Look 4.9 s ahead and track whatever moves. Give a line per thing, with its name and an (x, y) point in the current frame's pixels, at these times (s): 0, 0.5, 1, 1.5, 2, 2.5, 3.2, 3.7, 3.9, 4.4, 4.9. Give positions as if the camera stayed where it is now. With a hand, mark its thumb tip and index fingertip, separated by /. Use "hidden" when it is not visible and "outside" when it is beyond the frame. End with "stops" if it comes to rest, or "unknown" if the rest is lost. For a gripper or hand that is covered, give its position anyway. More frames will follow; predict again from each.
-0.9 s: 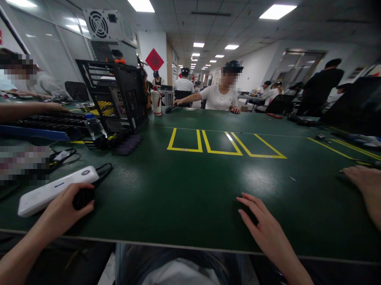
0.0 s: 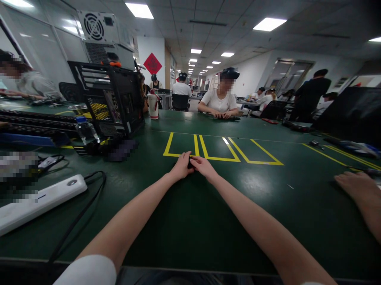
black computer mouse: (190, 162) (186, 163) (186, 163) (191, 168) (185, 169) stops
left hand: (192, 169)/(192, 153) (192, 170)/(188, 151) (192, 169)/(188, 155) (195, 177)/(197, 159) (188, 178)/(192, 160) stops
right hand: (191, 160)/(189, 158) (190, 161)/(189, 158) (192, 161)/(192, 159) (197, 169)/(197, 163) (191, 173)/(190, 164) (192, 171)/(191, 163) stops

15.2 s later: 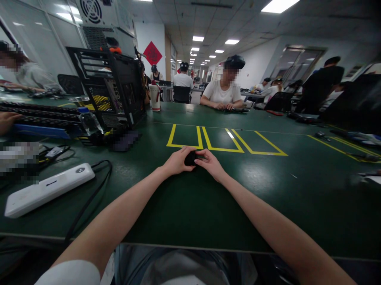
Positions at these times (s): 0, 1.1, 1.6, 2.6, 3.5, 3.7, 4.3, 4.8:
black computer mouse: (190, 158) (190, 159) (190, 158) (191, 159) (188, 154) (192, 154) (186, 179) (145, 235)
black mouse battery cover: hidden hidden hidden (200, 161) (202, 160) (203, 160) (196, 185) (166, 233)
left hand: (194, 167)/(197, 151) (194, 167)/(197, 150) (194, 167)/(197, 150) (194, 167)/(198, 151) (195, 161)/(192, 149) (199, 161)/(195, 148) (191, 189)/(192, 169) (146, 246)/(162, 210)
right hand: (197, 161)/(197, 155) (197, 161)/(197, 154) (197, 164)/(197, 155) (199, 165)/(196, 156) (200, 163)/(201, 153) (200, 163)/(201, 153) (195, 193)/(190, 175) (155, 248)/(159, 204)

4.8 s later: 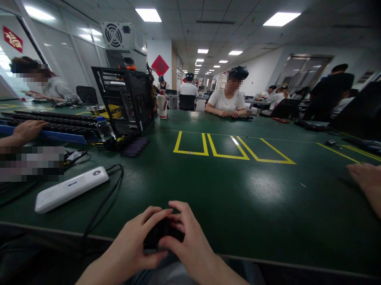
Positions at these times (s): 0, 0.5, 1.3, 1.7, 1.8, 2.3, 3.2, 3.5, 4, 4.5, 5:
black computer mouse: (156, 234) (119, 217) (110, 205) (168, 177) (178, 173) (197, 159) stops
black mouse battery cover: (175, 233) (206, 221) (265, 212) hidden hidden hidden hidden hidden hidden hidden hidden
left hand: (157, 246)/(172, 212) (130, 219)/(132, 204) (117, 208)/(120, 195) (171, 184)/(173, 174) (181, 180)/(183, 169) (199, 167)/(201, 152) stops
right hand: (165, 247)/(169, 206) (199, 219)/(199, 201) (255, 209)/(255, 201) (207, 193)/(203, 185) (193, 180)/(191, 172) (198, 158)/(198, 155) (201, 163)/(202, 156) stops

